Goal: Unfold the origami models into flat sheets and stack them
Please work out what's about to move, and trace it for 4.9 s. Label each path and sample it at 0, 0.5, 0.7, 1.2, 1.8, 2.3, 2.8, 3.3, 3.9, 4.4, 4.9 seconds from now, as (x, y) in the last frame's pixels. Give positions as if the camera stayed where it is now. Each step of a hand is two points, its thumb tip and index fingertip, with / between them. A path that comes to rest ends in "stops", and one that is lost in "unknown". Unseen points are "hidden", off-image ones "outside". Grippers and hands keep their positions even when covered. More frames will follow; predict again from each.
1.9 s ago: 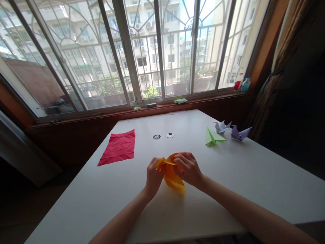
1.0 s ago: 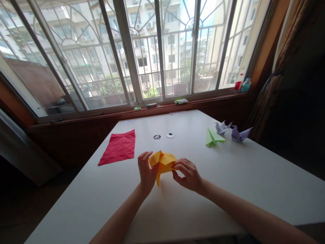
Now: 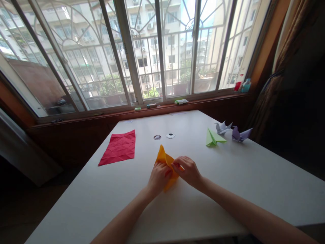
yellow origami paper: (167, 165) (164, 162) (163, 160) (165, 161) (170, 155) (167, 157) (167, 161) (159, 162) (165, 155) (168, 157) (175, 166)
left hand: (171, 171)/(174, 173) (163, 158)/(163, 160) (161, 157)/(161, 159) (159, 158)/(158, 160) (160, 158)/(163, 160) (165, 160)/(169, 158) (155, 153)/(157, 154) (157, 155)/(156, 152) (165, 162)/(163, 152) (168, 165)/(166, 154) (164, 161)/(169, 155)
right hand: (174, 164)/(175, 168) (176, 154)/(172, 158) (171, 163)/(168, 161) (175, 161)/(173, 162) (183, 154)/(179, 154) (183, 154)/(177, 154) (181, 154)/(176, 152) (179, 159)/(175, 158) (173, 163)/(177, 147) (180, 159)/(178, 152) (185, 155)/(179, 149)

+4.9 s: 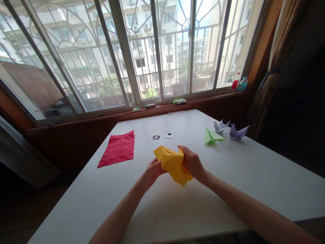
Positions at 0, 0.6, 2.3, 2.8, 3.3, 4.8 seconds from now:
yellow origami paper: (173, 165) (171, 164) (177, 163) (179, 158) (177, 158) (172, 167)
left hand: (161, 161)/(167, 154) (162, 159)/(165, 154) (171, 174)/(171, 174) (170, 173)/(172, 172) (164, 168)/(167, 173) (162, 166)/(162, 168)

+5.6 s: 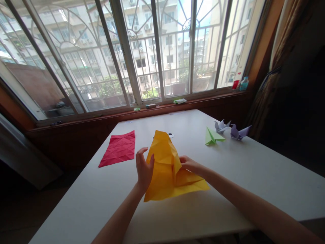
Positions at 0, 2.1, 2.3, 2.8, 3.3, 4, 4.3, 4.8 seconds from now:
yellow origami paper: (168, 171) (164, 156) (165, 156) (167, 162) (169, 169) (172, 168) stops
left hand: (152, 155)/(149, 151) (152, 151)/(154, 152) (152, 152)/(154, 153) (149, 152)/(149, 153) (170, 170)/(169, 163) (171, 171)/(169, 160) (158, 165)/(156, 158) (148, 165)/(147, 159)
right hand: (175, 168)/(172, 168) (181, 156)/(173, 153) (183, 155)/(175, 150) (183, 158)/(179, 152) (183, 164)/(179, 154) (165, 170)/(164, 160) (173, 168)/(175, 157) (189, 160)/(187, 152)

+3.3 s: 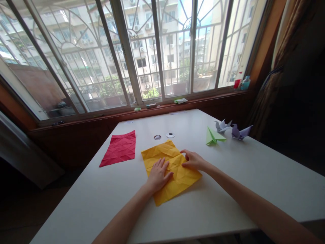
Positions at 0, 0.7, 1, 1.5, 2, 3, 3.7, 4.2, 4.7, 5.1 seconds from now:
yellow origami paper: (170, 169) (173, 168) (173, 168) (173, 168) (173, 168) (173, 168) (173, 168) (173, 168) (173, 167) (172, 162)
left hand: (171, 170)/(170, 163) (171, 171)/(170, 160) (159, 165)/(157, 158) (148, 165)/(147, 159) (174, 158)/(173, 153) (151, 157)/(151, 152) (166, 181)/(163, 169) (150, 180)/(142, 168) (149, 163)/(145, 156) (145, 148)/(145, 146)
right hand: (184, 164)/(180, 154) (166, 170)/(165, 160) (174, 168)/(176, 157) (190, 160)/(188, 152) (162, 156)/(161, 150) (187, 155)/(189, 147) (180, 183)/(178, 167) (198, 173)/(201, 159) (199, 172)/(199, 160) (203, 166)/(205, 156)

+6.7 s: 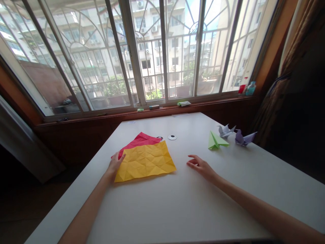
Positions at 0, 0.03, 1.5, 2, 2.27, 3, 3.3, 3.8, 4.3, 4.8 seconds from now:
red creased paper sheet: (140, 142) (140, 142) (137, 184) (125, 177) (180, 165) stops
left hand: (124, 155)/(123, 152) (126, 156)/(123, 153) (120, 160)/(120, 150) (123, 157)/(123, 151) (137, 155)/(139, 148) (156, 160)/(156, 157) (149, 161)/(148, 156) (136, 161)/(135, 156) (135, 161)/(134, 155) (152, 175)/(151, 164)
right hand: (188, 162)/(187, 158) (185, 162)/(184, 157) (168, 143)/(168, 141) unknown

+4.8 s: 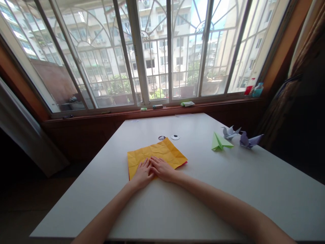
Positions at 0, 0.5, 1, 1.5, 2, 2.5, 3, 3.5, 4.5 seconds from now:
yellow origami paper: (155, 159) (151, 156) (134, 145) stops
red creased paper sheet: (184, 163) (168, 166) (124, 159) (128, 159) stops
green paper airplane: (220, 142) (220, 142) (221, 142) (179, 144) (165, 154) (166, 160) (169, 161) (169, 165) (170, 166)
left hand: (156, 172)/(155, 161) (158, 172)/(154, 161) (148, 144)/(139, 142) (164, 149)/(162, 147) (164, 153)/(165, 151) (163, 155)/(171, 152) (167, 157)/(160, 149) (169, 159)/(166, 154) (169, 159)/(167, 161)
right hand: (150, 168)/(147, 159) (194, 148)/(192, 145) (231, 141)/(236, 141) (188, 146)/(188, 143) (172, 167)/(169, 163) (170, 165)/(172, 167) (173, 163)/(174, 167) (172, 165)/(173, 168) (175, 162)/(175, 162)

